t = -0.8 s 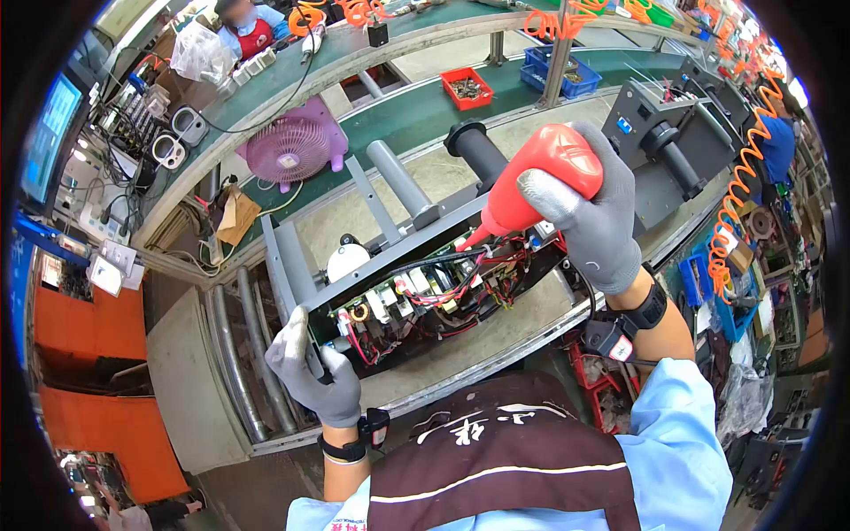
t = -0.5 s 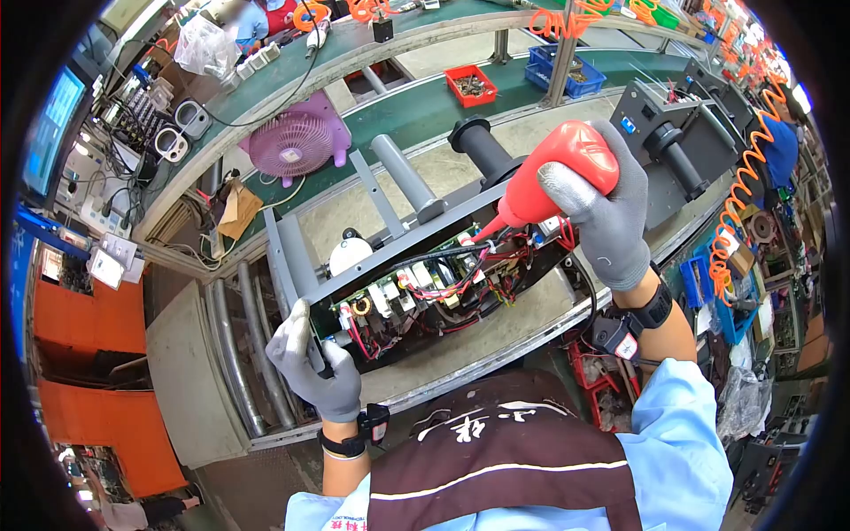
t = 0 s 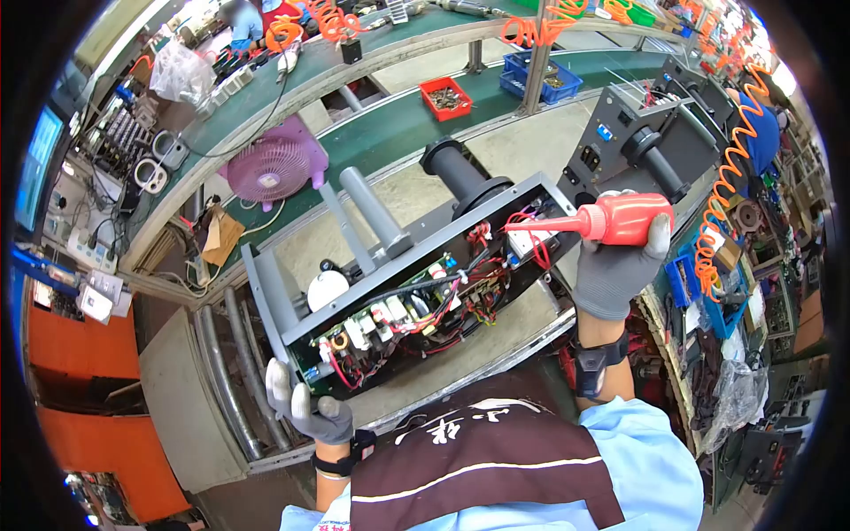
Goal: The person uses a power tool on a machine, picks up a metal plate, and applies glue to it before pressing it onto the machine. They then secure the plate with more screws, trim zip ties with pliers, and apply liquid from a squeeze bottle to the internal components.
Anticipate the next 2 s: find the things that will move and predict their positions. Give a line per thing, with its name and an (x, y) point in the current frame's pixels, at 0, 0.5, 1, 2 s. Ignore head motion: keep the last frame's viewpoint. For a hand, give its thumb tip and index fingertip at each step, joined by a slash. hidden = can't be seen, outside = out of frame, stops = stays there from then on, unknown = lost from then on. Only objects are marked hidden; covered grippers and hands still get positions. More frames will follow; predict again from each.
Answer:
red squeeze bottle: (619, 219) (538, 83) (400, 222) (356, 247)
open gray machine chassis with circuit board and wires: (414, 279) (375, 237) (361, 251) (368, 222)
left hand: (323, 401)/(301, 384) (251, 275)/(241, 254) (242, 234)/(233, 222) (240, 234)/(232, 220)
right hand: (669, 215)/(634, 193) (581, 80)/(540, 70) (412, 223)/(416, 195) (349, 263)/(371, 227)

